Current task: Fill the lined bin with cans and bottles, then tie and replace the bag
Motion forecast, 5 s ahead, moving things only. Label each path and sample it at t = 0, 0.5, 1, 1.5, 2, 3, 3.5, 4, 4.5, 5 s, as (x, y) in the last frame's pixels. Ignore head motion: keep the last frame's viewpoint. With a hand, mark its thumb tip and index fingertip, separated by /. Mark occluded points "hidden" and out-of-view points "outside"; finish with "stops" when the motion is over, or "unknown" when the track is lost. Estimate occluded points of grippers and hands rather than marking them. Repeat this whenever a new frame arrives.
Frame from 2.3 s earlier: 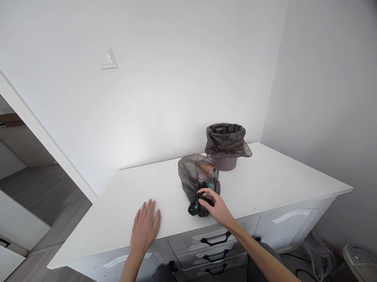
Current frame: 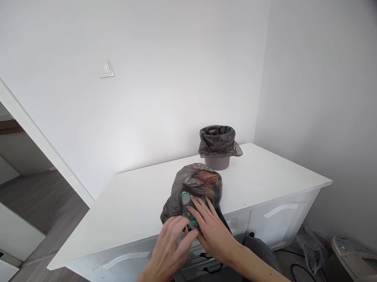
clear bottle with teal cap: (188, 210) (194, 208) (128, 169) (131, 176) stops
clear bottle with teal cap: hidden hidden (198, 191) (200, 194) (202, 195) (112, 205) (115, 184) stops
orange soda can: hidden hidden hidden hidden hidden hidden hidden hidden (218, 238) (141, 222)
left hand: (179, 228)/(191, 218) (184, 210)/(200, 207) (118, 160)/(119, 157) (132, 165)/(130, 165) (135, 178)/(120, 171) (127, 201)/(114, 200) (128, 184)/(114, 184) (126, 200)/(113, 198) (205, 252)/(212, 232) (158, 224)/(146, 211)
right hand: (194, 228)/(186, 209) (205, 200)/(203, 196) (203, 198)/(202, 190) (201, 199)/(202, 191) (203, 198)/(203, 194) (208, 211)/(201, 202) (208, 191)/(205, 180) (206, 192)/(202, 183) (227, 256)/(223, 221) (220, 229)/(211, 213)

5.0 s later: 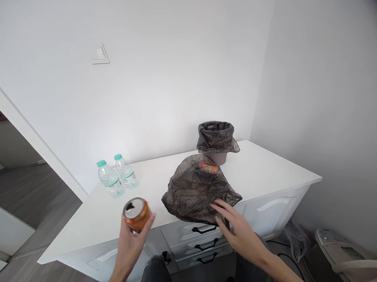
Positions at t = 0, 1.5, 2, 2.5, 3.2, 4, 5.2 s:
translucent black plastic bag: (199, 190) (201, 195) (201, 205) (201, 219) (192, 199) (193, 204) (195, 204)
orange soda can: (137, 215) (100, 203) stops
orange soda can: (209, 167) (209, 167) hidden hidden (215, 203) (114, 180) (130, 192)
left hand: (155, 218)/(142, 205) (115, 200)/(91, 203) (107, 210)/(84, 216) (191, 212)/(193, 193) (191, 195)/(191, 174) (132, 181)/(119, 176) (142, 205)/(124, 196)
right hand: (217, 222)/(208, 207) (205, 183)/(201, 171) unknown

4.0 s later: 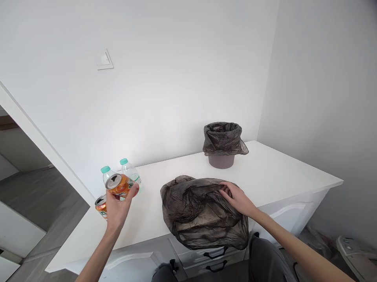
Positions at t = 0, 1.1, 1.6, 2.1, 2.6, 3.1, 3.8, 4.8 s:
translucent black plastic bag: (203, 211) (205, 212) (207, 206) (219, 211) (224, 210) (210, 200) (205, 209) (211, 205)
orange soda can: (121, 186) (137, 198) stops
left hand: (139, 186)/(125, 181) (149, 211)/(131, 202) (182, 220)/(183, 215) (179, 220)/(182, 214) (197, 189)/(196, 187) (167, 190)/(170, 195) (163, 219)/(161, 203) (182, 218)/(184, 201)
right hand: (220, 190)/(219, 185) (223, 193)/(221, 190) (228, 170)/(231, 170) (265, 181)/(261, 182) (270, 183)/(267, 185) (244, 164)/(247, 150) (222, 208)/(218, 194) (229, 206)/(223, 193)

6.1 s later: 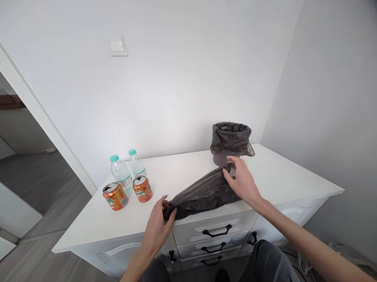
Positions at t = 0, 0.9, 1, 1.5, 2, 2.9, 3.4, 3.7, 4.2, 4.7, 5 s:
translucent black plastic bag: (201, 195) (203, 200) (204, 200) (216, 198) (222, 188) (212, 192) (210, 195) (211, 196) (246, 184) (264, 178) (274, 173)
left hand: (173, 210)/(169, 197) (175, 228)/(178, 204) (169, 230)/(176, 209) (186, 215)/(202, 204) (218, 212)/(221, 192) (200, 186)/(204, 177) (207, 204)/(210, 190) (197, 208)/(199, 193) (188, 209)/(189, 194) stops
right hand: (224, 174)/(222, 161) (214, 181)/(210, 173) (213, 181)/(210, 174) (204, 201)/(197, 192) (214, 216)/(213, 189) (223, 190)/(219, 180) (221, 191)/(218, 184) (224, 192)/(224, 191) (260, 176)/(263, 164) (247, 182)/(249, 175) (261, 177)/(262, 170)

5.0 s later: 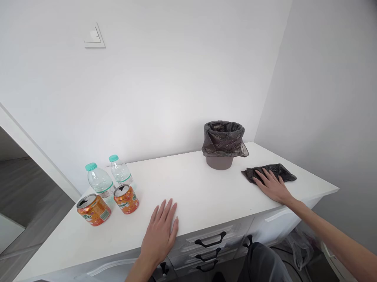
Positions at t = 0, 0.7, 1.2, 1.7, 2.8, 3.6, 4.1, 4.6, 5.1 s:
translucent black plastic bag: (269, 174) (270, 174) (269, 173) (261, 176) (249, 180) stops
small mauve bin with black liner: (223, 145) (223, 145) (223, 145) (223, 145) (223, 145) (222, 146) (203, 160) (187, 172) (187, 172)
left hand: (177, 222)/(179, 204) (177, 221)/(179, 203) (177, 220)/(178, 202) (177, 220)/(179, 202) (125, 208)/(121, 199) (163, 213)/(163, 220) stops
right hand: (256, 179)/(256, 172) (261, 180)/(261, 173) (262, 183)/(263, 176) (255, 188)/(256, 178) (211, 200)/(206, 186) (224, 141)/(225, 132) (204, 153)/(211, 146) (202, 169)/(202, 161) (219, 189)/(218, 189)

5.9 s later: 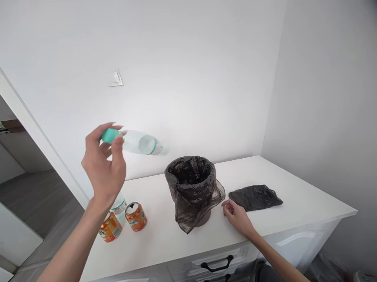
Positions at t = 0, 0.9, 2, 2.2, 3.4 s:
clear bottle with teal cap: (118, 204) (118, 204) (197, 176) (194, 180) (194, 180)
orange soda can: (136, 217) (136, 217) (136, 217) (136, 217) (180, 174)
left hand: (127, 138)/(121, 124) (141, 160)/(137, 156) (203, 171)/(208, 165) (176, 164)/(181, 156) (185, 171)/(180, 155)

